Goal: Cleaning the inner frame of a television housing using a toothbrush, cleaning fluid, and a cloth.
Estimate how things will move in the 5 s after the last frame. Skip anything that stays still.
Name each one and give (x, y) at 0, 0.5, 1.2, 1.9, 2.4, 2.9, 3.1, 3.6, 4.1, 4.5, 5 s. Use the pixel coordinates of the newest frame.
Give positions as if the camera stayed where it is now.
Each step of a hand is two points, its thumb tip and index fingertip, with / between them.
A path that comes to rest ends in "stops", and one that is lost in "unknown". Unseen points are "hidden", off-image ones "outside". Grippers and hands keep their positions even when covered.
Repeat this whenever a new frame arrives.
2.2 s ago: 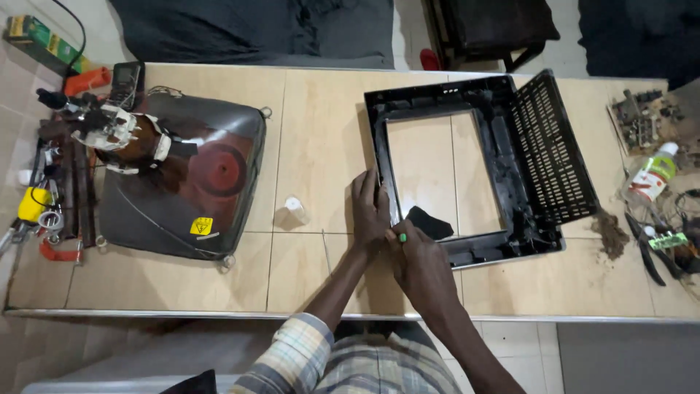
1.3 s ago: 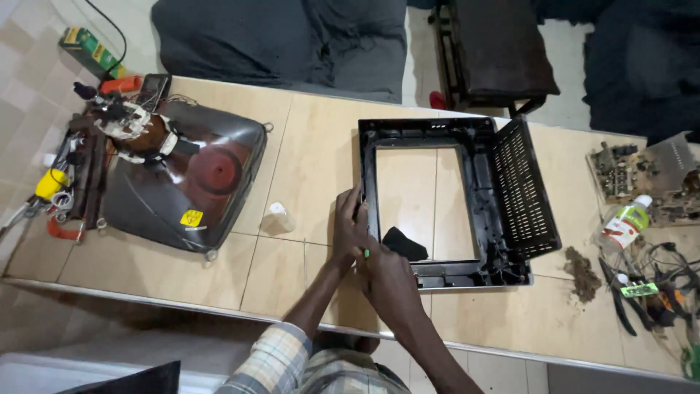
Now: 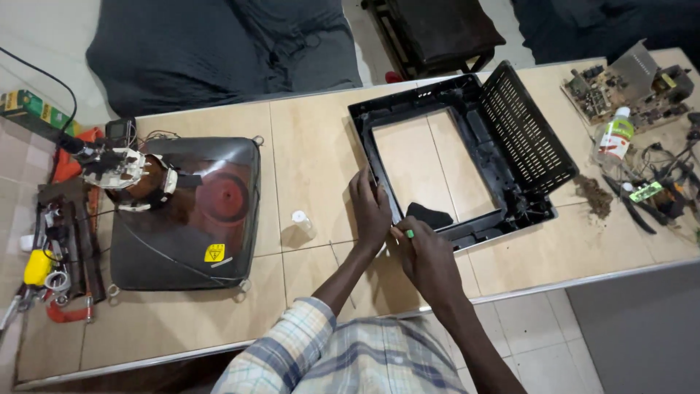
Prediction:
green and white toothbrush: (402, 231) (407, 232) (420, 233) (479, 243) (447, 233) (499, 219) (498, 221) (466, 232) (460, 233) (469, 229) (467, 234)
black plastic television housing: (453, 164) (451, 160) (453, 160) (449, 159) (453, 157) (455, 155) (456, 156) (451, 154) (458, 155) (469, 152) (467, 153)
left hand: (381, 189)/(368, 163) (383, 187)/(375, 164) (382, 185)/(374, 162) (379, 183)/(368, 160) (380, 180)/(373, 158) (383, 180)/(376, 157) (384, 178)/(376, 158) (382, 182)/(376, 158) (385, 181)/(377, 156) (392, 181)/(389, 155) (396, 177)/(397, 171)
right hand: (397, 233)/(398, 234) (395, 234)/(401, 236) (414, 232)/(417, 234) (491, 234)/(489, 246) (438, 220)/(441, 236) (517, 213)/(516, 221) (511, 215)/(513, 215) (479, 231)/(486, 228) (476, 224)/(463, 226) (489, 218)/(472, 225) (488, 226)/(470, 227)

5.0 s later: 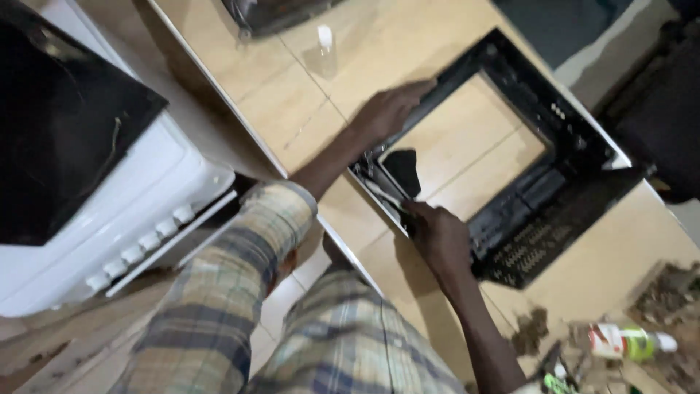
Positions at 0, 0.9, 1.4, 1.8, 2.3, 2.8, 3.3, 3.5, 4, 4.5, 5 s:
green and white toothbrush: (396, 204) (396, 209) (401, 212) (406, 217) (406, 216) (401, 218) (399, 215) (398, 216) (394, 204) (400, 219) (397, 223)
black plastic television housing: (487, 162) (494, 159) (504, 164) (499, 176) (497, 181) (501, 190) (493, 189) stops
left hand: (417, 102)/(423, 99) (396, 135)/(401, 112) (395, 127)/(398, 113) (376, 156)/(363, 135) (377, 149)/(365, 128) (373, 156)/(367, 133) stops
right hand: (415, 220)/(405, 204) (405, 214)/(396, 205) (414, 216)/(399, 207) (417, 215)/(401, 211) (422, 217)/(406, 210) (412, 214)/(396, 209) (407, 215)/(392, 206) (411, 228)/(398, 212) (411, 219)/(399, 206) (413, 227)/(401, 215) (403, 223)/(392, 215)

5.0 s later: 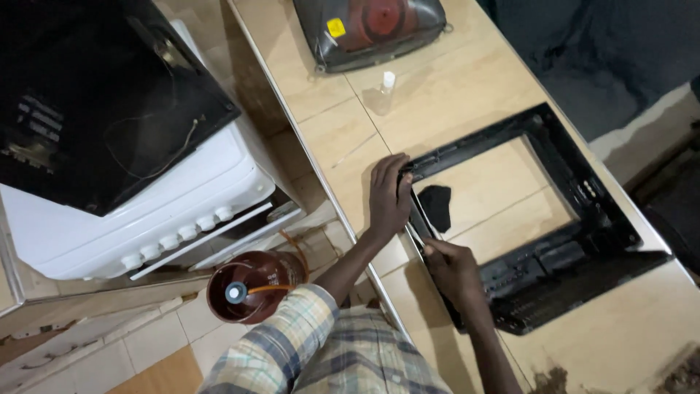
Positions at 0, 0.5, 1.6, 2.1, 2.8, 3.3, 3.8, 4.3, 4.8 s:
green and white toothbrush: (422, 244) (415, 232) (427, 239) (434, 249) (431, 250) (406, 232) (423, 225) (432, 236) (427, 216)
black plastic television housing: (517, 219) (512, 216) (506, 207) (513, 209) (521, 216) (504, 209) (499, 194) stops
left hand: (409, 176)/(409, 160) (406, 174)/(407, 155) (402, 166)/(410, 150) (407, 166)/(412, 151) (412, 163)/(416, 150) (425, 156)/(416, 145) (429, 143)/(429, 137) stops
right hand: (428, 244)/(419, 236) (421, 235)/(414, 224) (446, 255)/(437, 239) (444, 276)/(440, 252) (448, 260)/(433, 255) (403, 244)/(406, 236) (426, 243)/(429, 226) (444, 253)/(443, 244) (438, 235)/(436, 215)

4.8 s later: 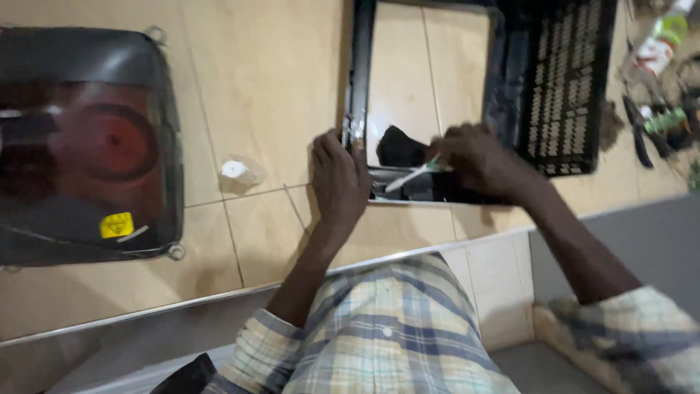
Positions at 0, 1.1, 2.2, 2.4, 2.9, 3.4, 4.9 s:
green and white toothbrush: (425, 170) (400, 165) (394, 192) (404, 200) (387, 185) (396, 194) (390, 194)
left hand: (358, 141)/(340, 135) (352, 139)/(340, 131) (331, 142)/(334, 131) (333, 144)/(338, 130) (324, 146)/(333, 132) stops
right hand: (453, 168)/(431, 160) (418, 155)/(405, 154) (416, 200)/(398, 182) (425, 212)/(415, 195) (409, 203)/(394, 186) (422, 225)/(405, 196) (400, 199)/(391, 187)

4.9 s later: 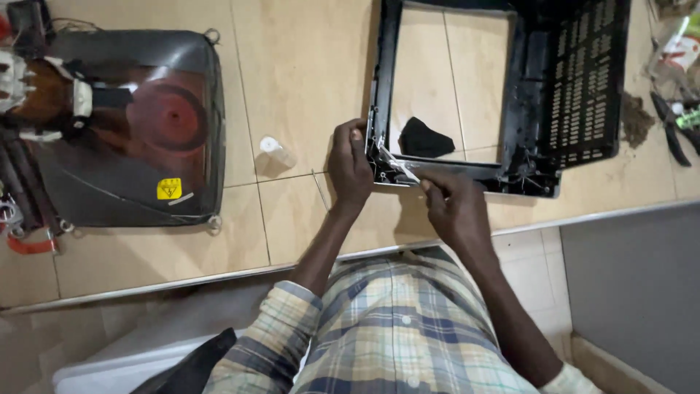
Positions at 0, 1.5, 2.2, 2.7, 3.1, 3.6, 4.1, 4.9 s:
green and white toothbrush: (411, 176) (444, 134) (388, 104) (397, 89) (415, 27) (388, 81) (388, 94) (377, 101)
black plastic television housing: (481, 88) (495, 79) (485, 74) (490, 70) (488, 71) (487, 74) (488, 73) (493, 69)
right hand: (421, 180)/(412, 170) (469, 146)/(448, 146) (385, 92)/(379, 96) (405, 80)/(396, 81) (426, 10)/(420, 10) (389, 70)/(388, 67) (388, 83)/(387, 84) (382, 92)/(384, 90)

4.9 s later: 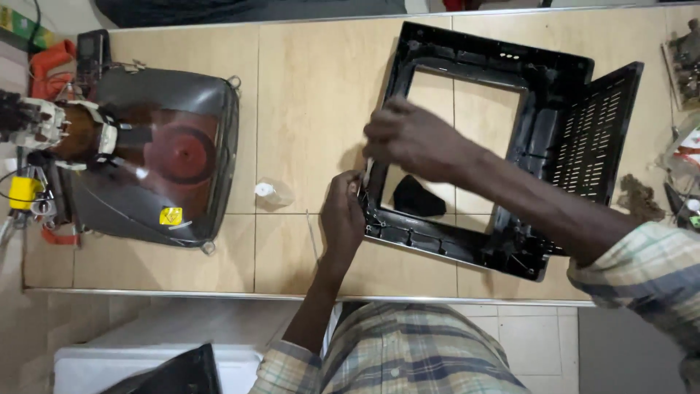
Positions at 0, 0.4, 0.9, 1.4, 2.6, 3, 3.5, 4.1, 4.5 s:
green and white toothbrush: (369, 166) (370, 159) (392, 140) (383, 132) (392, 124) (436, 131) (396, 156) (406, 124) (397, 112)
right hand: (374, 158)/(376, 157) (382, 137)/(382, 136) (402, 127)/(391, 127) (381, 118)/(396, 116) (383, 112)/(398, 114) (438, 147)/(427, 138) (397, 178)/(394, 151) (410, 141)/(409, 121) (400, 129)/(398, 111)

